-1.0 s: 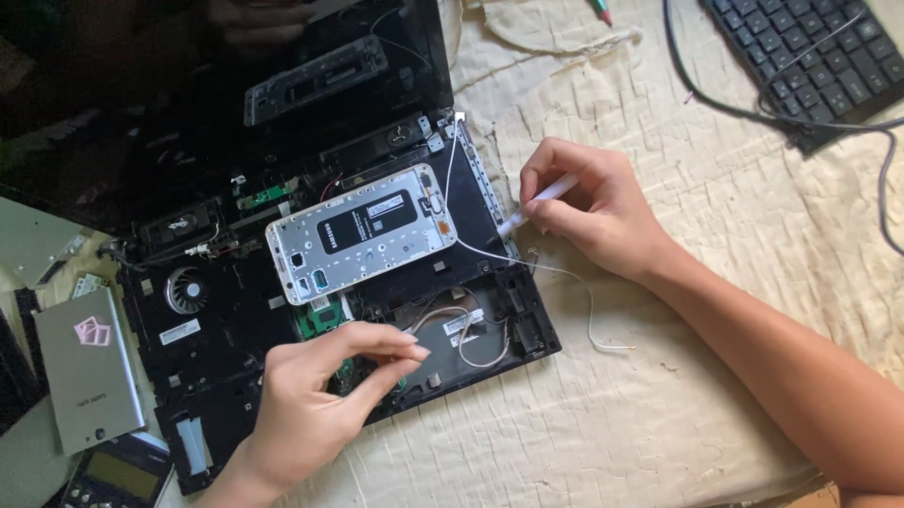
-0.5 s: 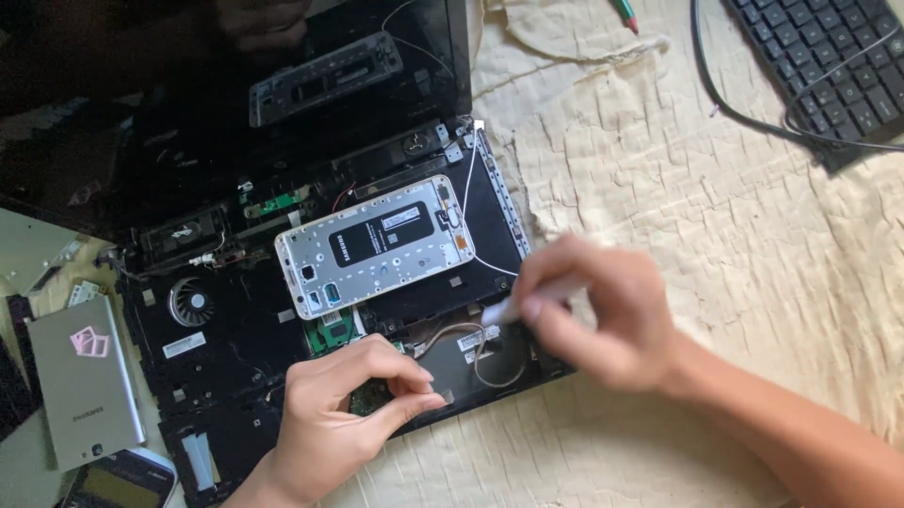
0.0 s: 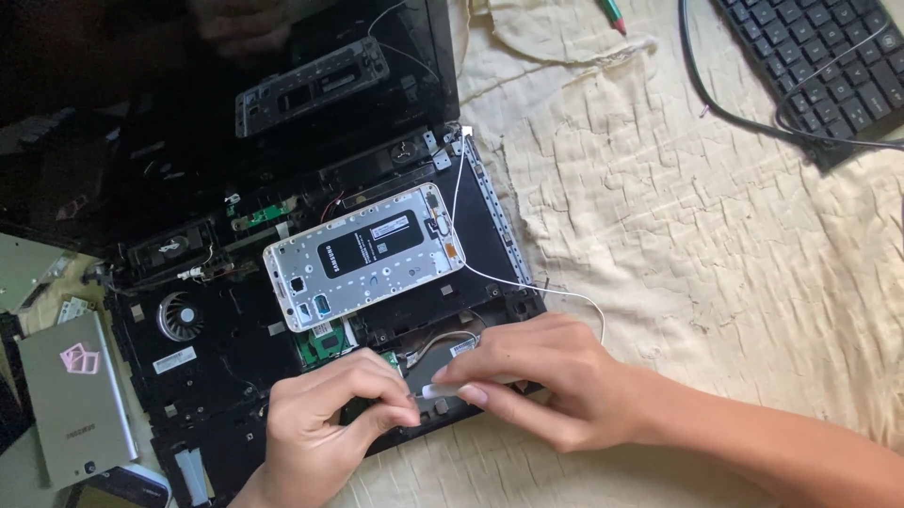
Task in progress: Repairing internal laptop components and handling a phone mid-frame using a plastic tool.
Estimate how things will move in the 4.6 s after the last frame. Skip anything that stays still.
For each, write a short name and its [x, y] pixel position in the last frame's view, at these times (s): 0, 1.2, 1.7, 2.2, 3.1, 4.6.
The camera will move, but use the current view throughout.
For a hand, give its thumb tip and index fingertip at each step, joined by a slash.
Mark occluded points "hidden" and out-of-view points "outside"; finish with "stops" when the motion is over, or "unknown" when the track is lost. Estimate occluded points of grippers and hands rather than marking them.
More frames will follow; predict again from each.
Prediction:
tiny metal part: [415, 397] [403, 383] [392, 392] [389, 399] [390, 408] [394, 408]
left hand: [420, 409]/[412, 408] [390, 382]/[395, 381] [375, 391]/[380, 390] [381, 401]/[372, 401] [392, 413]/[387, 403] [410, 411]/[398, 400]
right hand: [467, 388]/[442, 382] [458, 392]/[425, 376] [450, 409]/[414, 370] [448, 392]/[408, 375] [447, 393]/[405, 389] [445, 392]/[406, 391]

